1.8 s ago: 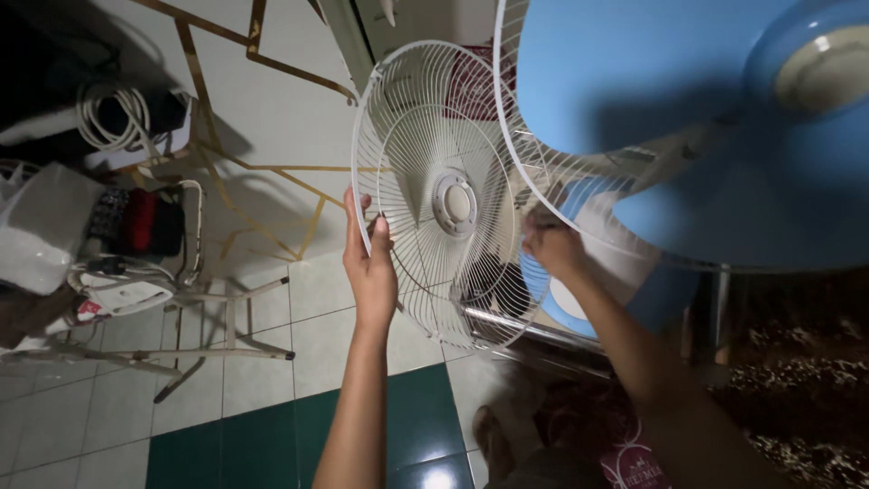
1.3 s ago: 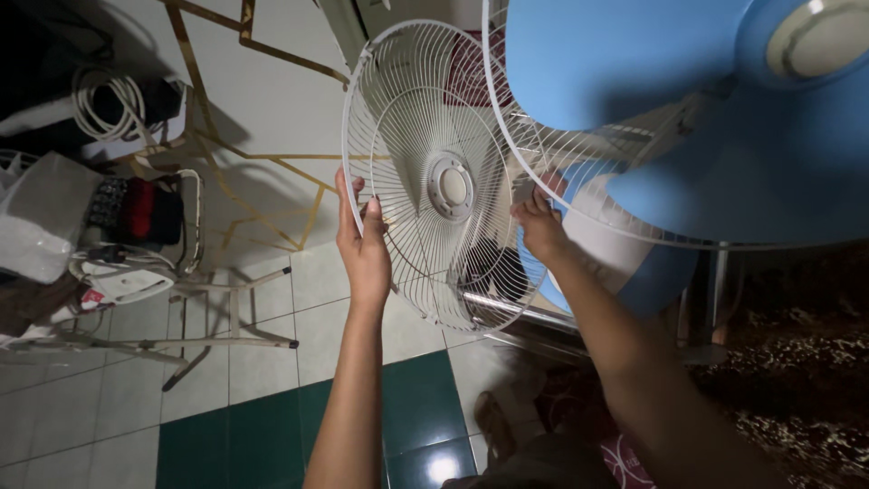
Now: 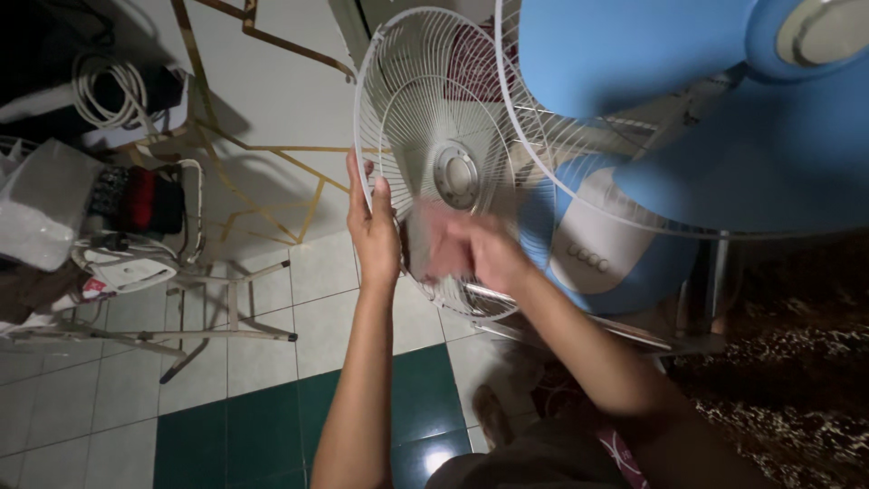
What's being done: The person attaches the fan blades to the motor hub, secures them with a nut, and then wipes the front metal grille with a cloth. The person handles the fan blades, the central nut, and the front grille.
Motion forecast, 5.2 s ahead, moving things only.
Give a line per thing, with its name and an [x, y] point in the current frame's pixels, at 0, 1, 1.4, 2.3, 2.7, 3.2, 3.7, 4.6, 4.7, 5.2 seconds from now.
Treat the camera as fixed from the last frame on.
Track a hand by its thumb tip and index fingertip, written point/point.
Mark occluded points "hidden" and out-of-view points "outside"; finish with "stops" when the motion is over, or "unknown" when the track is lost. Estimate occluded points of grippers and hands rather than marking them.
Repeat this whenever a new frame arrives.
pinkish-brown cleaning cloth: [426, 239] [521, 235] [527, 222] [436, 251] [492, 261] [515, 234] [537, 221] [506, 244] [499, 257] [503, 248]
right hand: [462, 231]/[451, 226] [520, 254]/[511, 247] [517, 237]/[512, 213] [439, 269]/[431, 247] [496, 275]/[483, 252] [510, 248]/[501, 226] [547, 221]/[543, 202] [513, 264]/[508, 240] [514, 272]/[505, 255] [501, 266]/[499, 250]

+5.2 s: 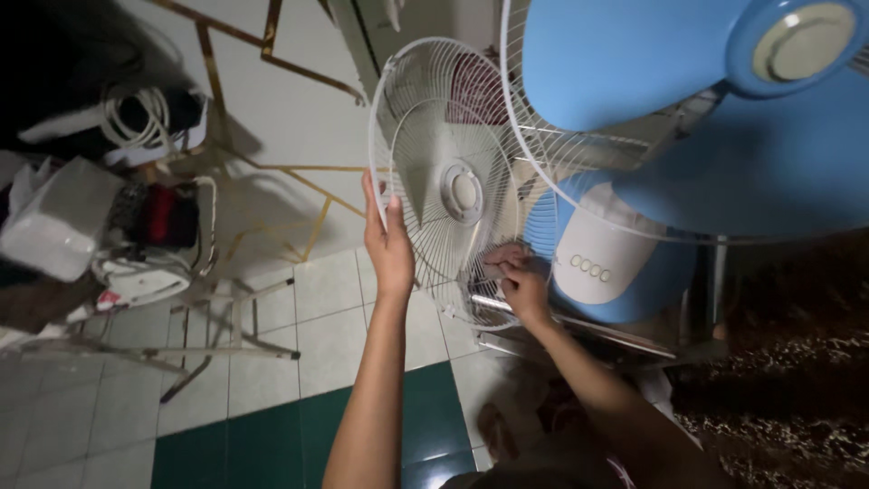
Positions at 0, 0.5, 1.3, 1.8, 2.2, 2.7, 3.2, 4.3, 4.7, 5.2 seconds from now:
white wire fan grille: [460, 187] [463, 186] [454, 188] [457, 188] [455, 189] [458, 186] [454, 185] [444, 179] stops
pinkish-brown cleaning cloth: [505, 259] [508, 271] [406, 207] [433, 262] [413, 212] [486, 267] [414, 219] [405, 125] [442, 89] [453, 89]
right hand: [504, 277]/[501, 262] [515, 288]/[504, 274] [416, 204]/[401, 182] [437, 256]/[431, 243] [412, 247]/[400, 231] [485, 293]/[479, 281] [420, 218]/[412, 203] [380, 145]/[387, 114] [411, 93]/[429, 69] [425, 89]/[442, 67]

